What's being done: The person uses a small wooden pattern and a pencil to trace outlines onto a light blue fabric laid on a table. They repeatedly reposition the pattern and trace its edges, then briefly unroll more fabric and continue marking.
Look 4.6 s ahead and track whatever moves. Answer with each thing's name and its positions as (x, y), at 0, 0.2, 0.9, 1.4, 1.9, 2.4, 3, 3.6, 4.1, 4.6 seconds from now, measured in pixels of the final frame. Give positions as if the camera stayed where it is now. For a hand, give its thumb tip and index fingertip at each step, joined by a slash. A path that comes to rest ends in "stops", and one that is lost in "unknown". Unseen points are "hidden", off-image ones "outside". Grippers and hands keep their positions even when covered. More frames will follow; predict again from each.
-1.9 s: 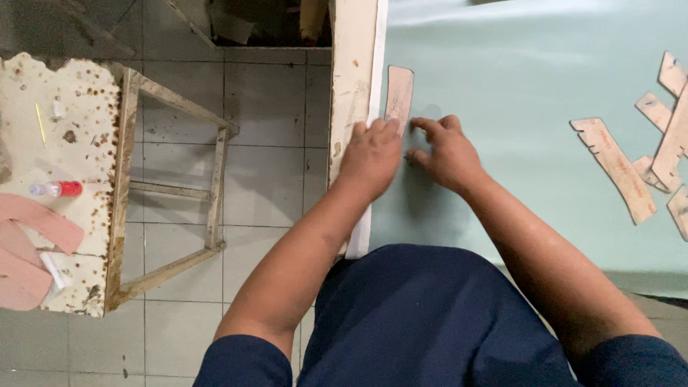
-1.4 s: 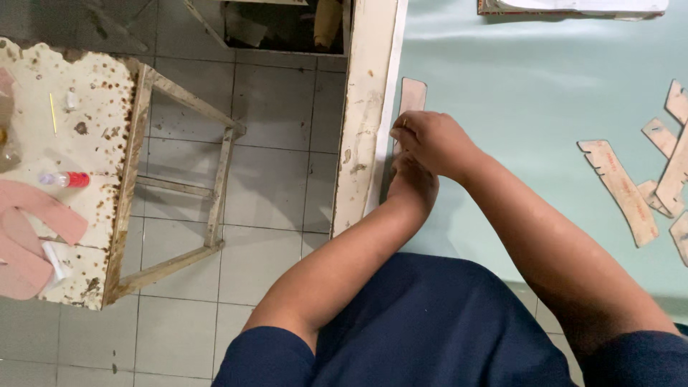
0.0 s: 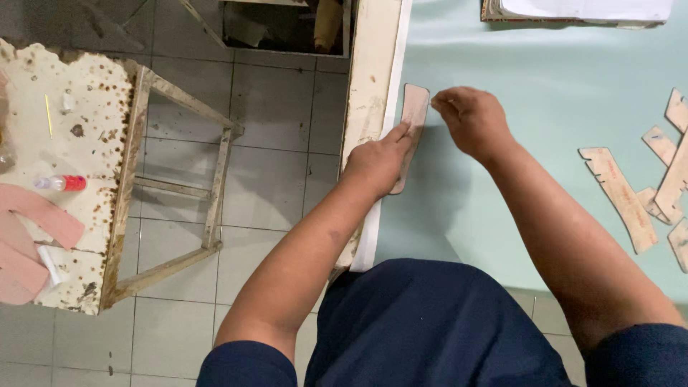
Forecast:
small tapered wooden pattern: (411, 138) (411, 139) (411, 138) (411, 139) (410, 139) (408, 139) (402, 132) (368, 114) (346, 118) (411, 162)
thin yellow marking pencil: (433, 102) (416, 163) (401, 196) (407, 177) (414, 159) (413, 170) (447, 192) (485, 175) (479, 176) (461, 174)
left hand: (390, 167)/(408, 136) (394, 172)/(409, 136) (392, 179)/(408, 137) (398, 156)/(407, 147) (401, 153)/(407, 144) (398, 151)/(405, 145) (403, 161)/(399, 125) (363, 142)/(351, 117) (351, 140)/(333, 114) (391, 147)/(396, 143)
right hand: (437, 106)/(436, 102) (421, 165)/(421, 163) (404, 200)/(405, 195) (400, 185)/(401, 182) (419, 157)/(421, 154) (413, 176)/(411, 171) (454, 177)/(444, 180) (473, 178)/(465, 173) (468, 178)/(461, 174) (462, 172)/(446, 173)

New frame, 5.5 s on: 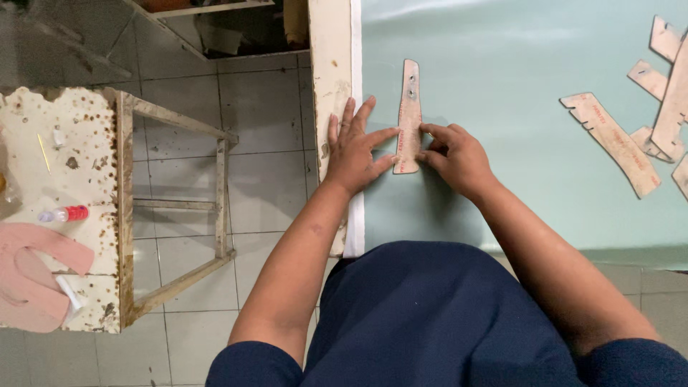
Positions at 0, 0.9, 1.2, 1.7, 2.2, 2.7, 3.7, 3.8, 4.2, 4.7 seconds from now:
left hand: (395, 162)/(399, 132) (393, 164)/(398, 136) (395, 164)/(399, 136) (395, 163)/(399, 136) (394, 162)/(398, 136) (399, 161)/(406, 145) (430, 181)/(431, 161) (428, 171)/(426, 144) (424, 129)/(403, 101) (418, 142)/(410, 108)
right hand: (422, 155)/(424, 127) (420, 159)/(422, 130) (421, 158)/(421, 130) (421, 158)/(421, 130) (420, 157)/(421, 129) (423, 155)/(424, 128) (402, 140)/(402, 141) (406, 114)/(404, 116) (411, 58)/(413, 63) (421, 55)/(419, 58)

